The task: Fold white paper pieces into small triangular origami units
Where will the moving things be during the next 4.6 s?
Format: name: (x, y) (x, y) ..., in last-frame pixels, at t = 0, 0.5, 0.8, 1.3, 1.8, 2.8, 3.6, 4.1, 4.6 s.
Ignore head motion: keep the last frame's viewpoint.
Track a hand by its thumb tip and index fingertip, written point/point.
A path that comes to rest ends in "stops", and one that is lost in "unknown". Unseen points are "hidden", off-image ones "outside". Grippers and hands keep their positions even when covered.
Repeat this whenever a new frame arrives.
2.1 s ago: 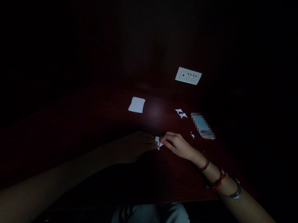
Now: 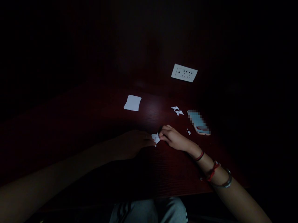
left hand: (142, 146)/(157, 145) (143, 145)/(158, 145) (144, 145)/(158, 145) (144, 145)/(157, 145) (142, 145)/(158, 145) (146, 147)/(159, 143) (152, 139)/(152, 141) (153, 143)/(153, 143) (152, 146)/(153, 146)
right hand: (161, 138)/(161, 140) (162, 138)/(161, 138) (160, 140)/(161, 136) (162, 139)/(163, 136) (166, 138)/(159, 137) (166, 141)/(156, 142) (168, 143)/(155, 142) (168, 146)/(154, 145) (167, 148)/(154, 149)

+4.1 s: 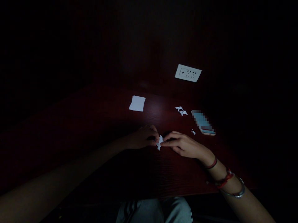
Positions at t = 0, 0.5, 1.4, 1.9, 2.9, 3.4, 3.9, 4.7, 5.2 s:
left hand: (158, 144)/(158, 144) (157, 147)/(159, 146) (157, 143)/(157, 142) (157, 142)/(156, 141) (157, 146)/(159, 145) (156, 148)/(161, 147) (154, 150)/(163, 148) (151, 150)/(163, 150) (155, 150)/(162, 147)
right hand: (173, 146)/(160, 146) (172, 149)/(160, 149) (169, 145)/(160, 141) (164, 145)/(163, 145) (164, 141)/(163, 143) (169, 146)/(161, 145) (172, 148)/(161, 147) (176, 144)/(163, 143) (169, 138)/(164, 135)

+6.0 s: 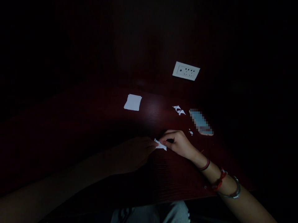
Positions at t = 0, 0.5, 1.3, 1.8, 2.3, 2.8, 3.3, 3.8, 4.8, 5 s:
folded white paper star: (160, 145) (161, 145) (160, 147) (161, 147) (161, 144) (158, 145) (159, 145) (159, 146) (159, 138) (159, 139)
left hand: (151, 155)/(161, 149) (148, 153)/(159, 150) (148, 152)/(158, 149) (149, 153)/(159, 149) (149, 151)/(158, 151) (156, 139)/(156, 140) (156, 140)/(156, 142) (156, 142)/(155, 143) (157, 136)/(158, 137) (157, 136)/(157, 138)
right hand: (162, 142)/(158, 143) (162, 141)/(160, 141) (164, 146)/(160, 145) (168, 147)/(163, 147) (169, 142)/(163, 139) (165, 146)/(160, 144) (161, 142)/(158, 142) (159, 144)/(157, 141) (163, 138)/(161, 138) (164, 139)/(162, 139)

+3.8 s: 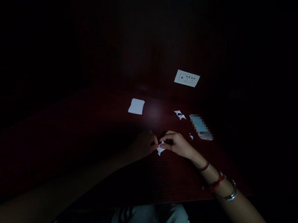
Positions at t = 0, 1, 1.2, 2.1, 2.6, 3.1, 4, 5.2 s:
folded white paper star: (161, 149) (162, 141) (162, 142) (163, 139) (162, 138) (161, 139) (156, 141) (160, 145)
left hand: (158, 145)/(157, 146) (160, 139)/(161, 140) (160, 139)/(160, 141) (159, 138)/(159, 140) (158, 136)/(159, 137) (157, 137)/(159, 138) (153, 134)/(153, 134) (158, 148)/(160, 142)
right hand: (161, 147)/(159, 144) (165, 141)/(163, 141) (166, 142)/(164, 142) (169, 141)/(167, 140) (168, 140)/(166, 140) (167, 140)/(165, 140) (166, 141)/(163, 133) (162, 153)/(162, 134)

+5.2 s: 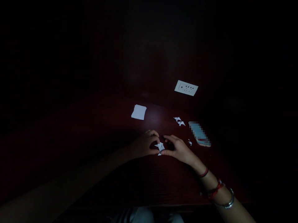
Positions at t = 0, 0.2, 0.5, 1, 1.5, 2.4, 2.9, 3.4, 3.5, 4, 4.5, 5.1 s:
folded white paper star: (160, 147) (161, 147) (160, 145) (180, 133) (183, 128) stops
left hand: (159, 150)/(160, 144) (155, 144)/(161, 139) (153, 139)/(158, 140) (169, 134)/(171, 131) (178, 128)/(178, 125) (153, 122)/(156, 121) (125, 115)/(127, 110) (126, 115)/(129, 112) (126, 115)/(130, 112) (124, 114)/(130, 111) (124, 114)/(129, 113) (122, 113)/(130, 108)
right hand: (162, 154)/(162, 137) (162, 153)/(165, 144) (161, 152)/(164, 147) (184, 136)/(182, 131) (188, 130)/(185, 126) (183, 127)/(181, 124) (136, 118)/(137, 113) (136, 117)/(136, 114) (136, 117)/(136, 114) (134, 117)/(135, 114) (134, 116)/(134, 114) (130, 112)/(135, 113)

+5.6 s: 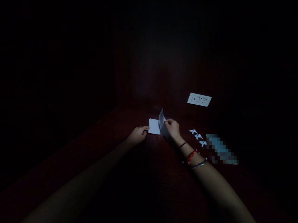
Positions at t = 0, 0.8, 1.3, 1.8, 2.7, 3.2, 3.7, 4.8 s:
white rectangular paper sheet: (163, 123) (175, 154) (176, 162) (177, 163) (172, 161) (173, 162) (173, 161) (181, 174)
left hand: (146, 132)/(151, 128) (170, 158)/(172, 151) (168, 159)/(172, 153) (170, 161)/(174, 151) (167, 169)/(173, 156) (170, 169)/(175, 156) (171, 163)/(176, 156) (173, 154)/(173, 147)
right hand: (166, 122)/(164, 123) (185, 164)/(181, 160) (184, 169)/(177, 154) (185, 173)/(178, 158) (183, 171)/(176, 160) (182, 170)/(176, 158) (185, 168)/(177, 157) (185, 164)/(178, 153)

